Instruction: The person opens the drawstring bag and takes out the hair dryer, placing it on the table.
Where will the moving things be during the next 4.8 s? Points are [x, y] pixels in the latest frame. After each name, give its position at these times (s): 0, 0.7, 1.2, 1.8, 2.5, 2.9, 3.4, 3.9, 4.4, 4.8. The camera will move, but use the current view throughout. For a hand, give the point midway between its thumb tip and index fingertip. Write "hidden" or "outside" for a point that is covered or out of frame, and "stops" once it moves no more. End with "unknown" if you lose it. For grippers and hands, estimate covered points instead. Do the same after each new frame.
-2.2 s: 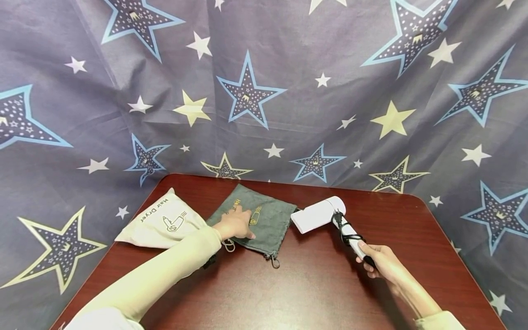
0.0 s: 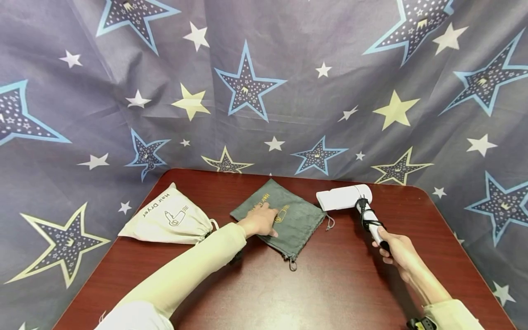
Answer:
gray drawstring bag: [279, 217] [291, 219] [299, 221] [306, 223] [315, 223] [321, 223] [326, 222] [329, 222] stops
white hair dryer with black cord: [363, 209] [374, 210] [383, 211] [390, 210] stops
left hand: [272, 222] [283, 224] [290, 226] [297, 227] [305, 229] [311, 229] [316, 229] [319, 229] stops
right hand: [366, 231] [374, 231] [381, 233] [389, 230] [392, 226] [389, 228] [386, 233] [388, 234] [389, 235] [394, 234]

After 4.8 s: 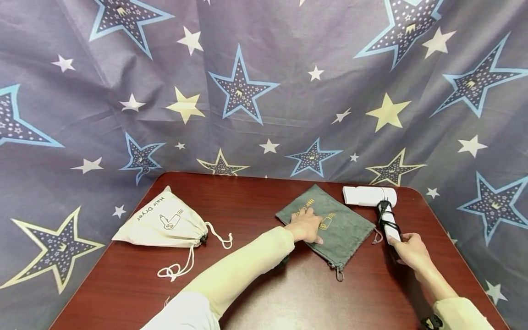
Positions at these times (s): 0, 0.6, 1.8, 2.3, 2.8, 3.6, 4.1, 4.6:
left hand: [315, 230] [312, 223] [247, 242] [236, 244] [222, 250] [186, 242] [184, 238] [185, 238]
right hand: [389, 234] [373, 228] [323, 243] [311, 243] [304, 243] [291, 241] stops

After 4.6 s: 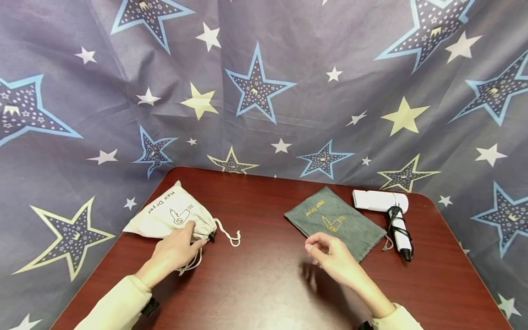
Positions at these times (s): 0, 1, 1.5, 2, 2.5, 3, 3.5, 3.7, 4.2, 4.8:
cream drawstring bag: [172, 216] [173, 216] [173, 215] [174, 215] [178, 216] [183, 215] [188, 214] [190, 214] [195, 213] [198, 213]
left hand: [195, 233] [200, 233] [200, 235] [200, 233] [204, 234] [209, 235] [212, 236] [214, 236] [217, 237] [219, 238]

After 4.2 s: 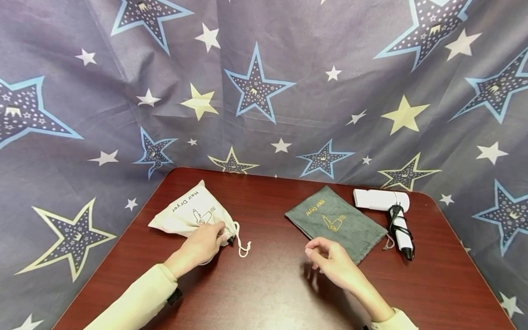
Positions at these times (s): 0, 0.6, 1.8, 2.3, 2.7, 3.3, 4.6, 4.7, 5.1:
cream drawstring bag: [196, 214] [198, 213] [207, 213] [213, 213] stops
left hand: [217, 237] [220, 238] [224, 240] [226, 245] [225, 247] [216, 245] [223, 246] stops
right hand: [298, 249] [292, 250] [273, 251] [265, 251] [261, 251] [257, 243] [240, 236] stops

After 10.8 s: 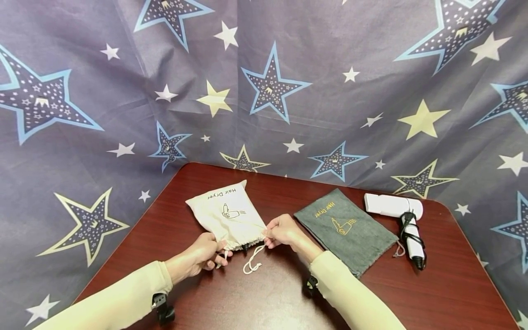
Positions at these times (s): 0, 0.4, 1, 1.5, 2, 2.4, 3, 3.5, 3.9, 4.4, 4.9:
left hand: [220, 242] [218, 243] [218, 244] [216, 245] [215, 245] [214, 244] [213, 245] [213, 244] [222, 248] [229, 245] [230, 238]

